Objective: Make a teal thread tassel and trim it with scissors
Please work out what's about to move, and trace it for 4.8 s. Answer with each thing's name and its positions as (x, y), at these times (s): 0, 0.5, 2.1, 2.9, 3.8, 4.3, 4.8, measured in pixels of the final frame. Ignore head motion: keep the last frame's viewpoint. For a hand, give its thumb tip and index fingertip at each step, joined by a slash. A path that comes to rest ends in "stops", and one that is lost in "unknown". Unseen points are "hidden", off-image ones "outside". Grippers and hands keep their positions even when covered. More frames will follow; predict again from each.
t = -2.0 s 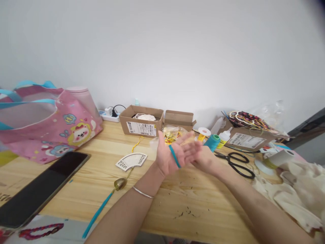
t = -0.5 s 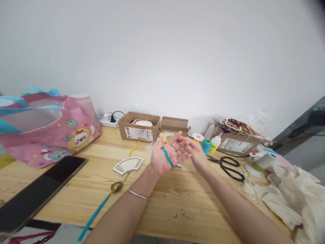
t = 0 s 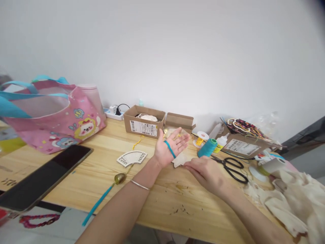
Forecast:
teal thread bundle: (170, 149) (179, 165) (173, 156) (176, 156) (143, 149) (158, 167) (188, 155)
left hand: (161, 129)/(181, 128) (181, 141)/(204, 173) (170, 133)/(193, 135) (177, 139)/(189, 135) (125, 138)/(128, 124) (163, 146)/(180, 140) (189, 127)/(213, 133)
right hand: (188, 167)/(183, 169) (179, 144)/(181, 146) (182, 157)/(173, 160) (196, 165)/(194, 168) (264, 117)/(247, 118) unknown

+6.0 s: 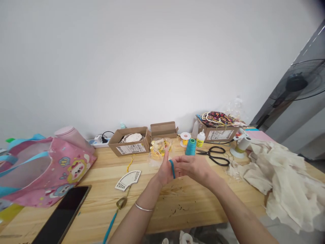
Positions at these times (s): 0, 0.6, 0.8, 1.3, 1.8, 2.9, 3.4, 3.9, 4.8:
teal thread bundle: (173, 169) (166, 166) (163, 158) (177, 174) (161, 169) (176, 170) (154, 180) (167, 159) (164, 161)
left hand: (167, 149)/(186, 160) (154, 144)/(177, 150) (153, 140)/(170, 138) (172, 151)/(194, 175) (156, 147)/(159, 152) (178, 150)/(190, 170) (150, 154)/(152, 182) (158, 138)/(175, 133) (149, 139)/(181, 149)

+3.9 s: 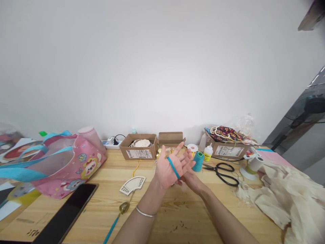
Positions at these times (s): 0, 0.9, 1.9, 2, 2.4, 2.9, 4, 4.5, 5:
teal thread bundle: (174, 167) (172, 169) (173, 167) (172, 166) (179, 175) (169, 161) (180, 178) (170, 200) (169, 174)
left hand: (168, 146)/(184, 143) (160, 145)/(189, 158) (182, 153)/(188, 161) (177, 146)/(188, 156) (177, 151)/(201, 175) (154, 140)/(183, 144) (187, 159)/(200, 175) (180, 183)/(183, 218) (158, 147)/(186, 147)

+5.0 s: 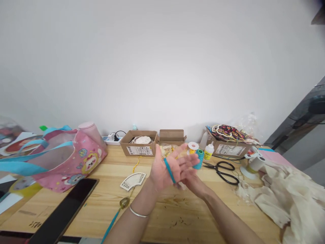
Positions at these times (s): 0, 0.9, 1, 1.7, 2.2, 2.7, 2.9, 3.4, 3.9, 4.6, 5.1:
teal thread bundle: (170, 171) (172, 166) (171, 162) (177, 173) (173, 152) (170, 136) (155, 135) (151, 157) (164, 159) (172, 175) (175, 173)
left hand: (159, 144)/(188, 144) (159, 142)/(190, 155) (157, 140)/(186, 147) (171, 148)/(198, 181) (166, 136)/(184, 139) (159, 122)/(171, 116) (139, 123)/(153, 114) (142, 136)/(162, 136) (153, 140)/(172, 135) (162, 146)/(195, 164) (172, 152)/(194, 170)

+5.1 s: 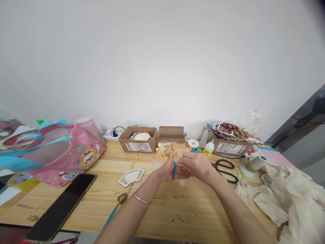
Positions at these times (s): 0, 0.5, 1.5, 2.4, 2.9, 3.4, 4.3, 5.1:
teal thread bundle: (174, 171) (170, 156) (172, 156) (177, 177) (152, 185) (158, 160) (165, 154) (173, 165)
left hand: (171, 150)/(193, 168) (157, 136)/(186, 140) (164, 136)/(192, 143) (189, 163)/(204, 191) (166, 175)/(182, 223) (146, 139)/(166, 133) (149, 133)/(183, 136) (185, 153)/(196, 153)

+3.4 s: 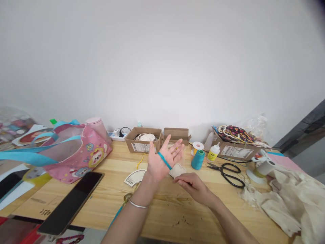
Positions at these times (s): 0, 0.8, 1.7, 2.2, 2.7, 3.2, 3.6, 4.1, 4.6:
teal thread bundle: (165, 161) (171, 155) (179, 166) (159, 180) (163, 166) (173, 175) (172, 174) (175, 163) (171, 158)
left hand: (154, 139)/(172, 134) (157, 134)/(190, 137) (191, 154)/(202, 155) (167, 165)/(181, 170) (156, 142)/(180, 141) (168, 152)/(196, 170) (161, 145)/(204, 169) (166, 145)/(191, 153) (158, 135)/(193, 143)
right hand: (179, 180)/(172, 183) (180, 159)/(178, 161) (183, 144)/(183, 147) (208, 109)/(210, 111) (173, 174)/(166, 178) (177, 160)/(177, 163) (176, 160)/(176, 163) (178, 159)/(181, 161) unknown

